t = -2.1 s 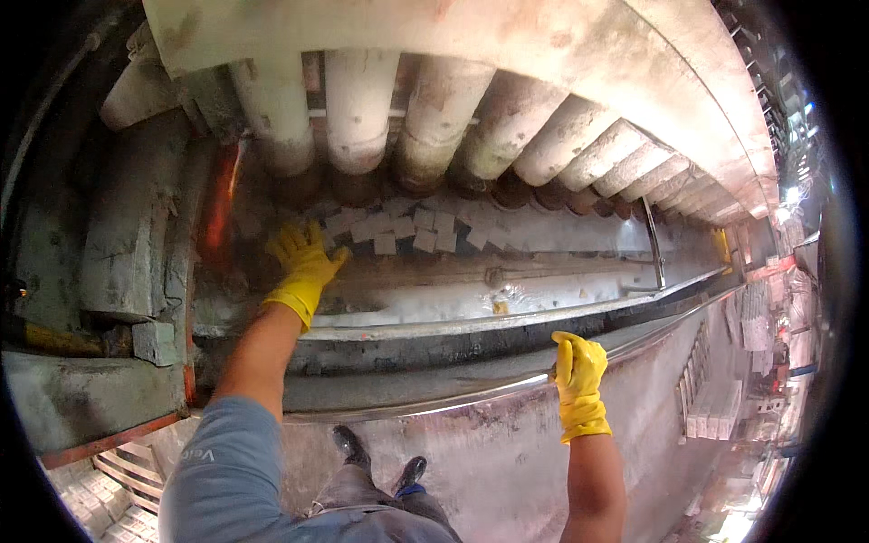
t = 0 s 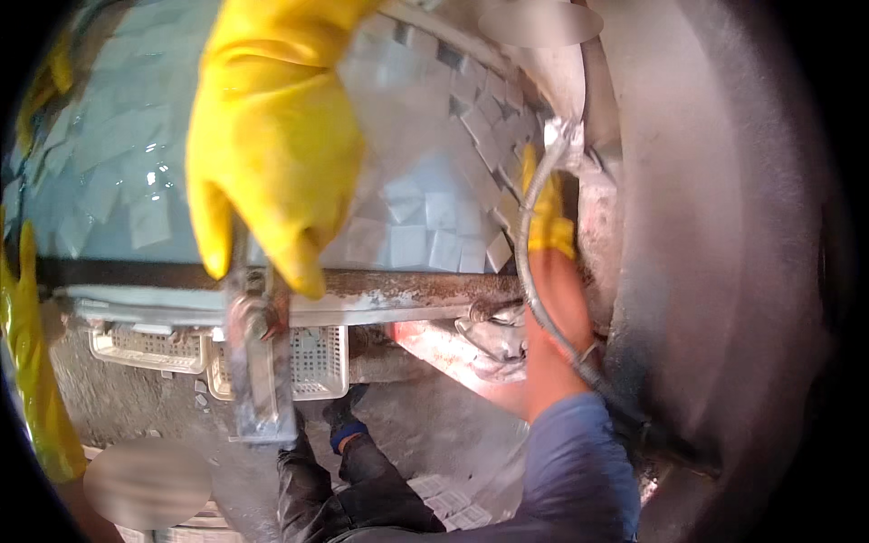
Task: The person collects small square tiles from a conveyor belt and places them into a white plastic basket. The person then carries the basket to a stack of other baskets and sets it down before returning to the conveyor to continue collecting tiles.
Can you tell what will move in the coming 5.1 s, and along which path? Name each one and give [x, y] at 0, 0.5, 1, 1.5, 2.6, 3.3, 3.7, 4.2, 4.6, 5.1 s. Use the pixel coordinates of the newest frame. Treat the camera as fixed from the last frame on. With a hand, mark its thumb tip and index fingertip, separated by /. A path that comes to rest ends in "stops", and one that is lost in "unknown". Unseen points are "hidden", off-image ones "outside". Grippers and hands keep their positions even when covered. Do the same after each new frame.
bunch of small square white tiles: [136, 190] [136, 190] [136, 190] [136, 190] [170, 93] [137, 88] [125, 99] [151, 106] [165, 130] [165, 130]
right hand: [549, 153]/[569, 143] [565, 114]/[584, 109] [505, 145]/[533, 131] [513, 196]/[533, 183] [462, 234]/[503, 223] [466, 235]/[503, 221] [468, 232]/[504, 219] [471, 234]/[506, 224] [468, 236]/[503, 225] [469, 239]/[501, 229]

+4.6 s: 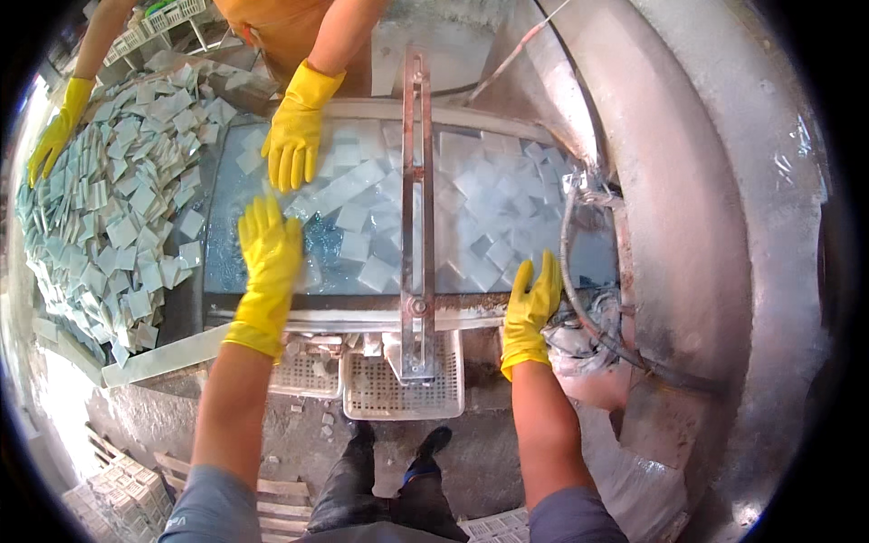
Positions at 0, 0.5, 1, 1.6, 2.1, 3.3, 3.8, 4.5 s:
left hand: [297, 223]/[271, 198] [338, 278]/[329, 244] [397, 310]/[386, 272] [290, 512]/[285, 505] [505, 476]/[496, 457] [675, 383]/[672, 357] [682, 387]/[686, 361] [691, 363]/[689, 347]
right hand: [529, 266]/[551, 255] [531, 269]/[552, 258] [527, 262]/[556, 246] [519, 514]/[522, 499] [560, 511]/[555, 513] [731, 337]/[740, 327] [736, 317]/[735, 310] [736, 312]/[738, 302]

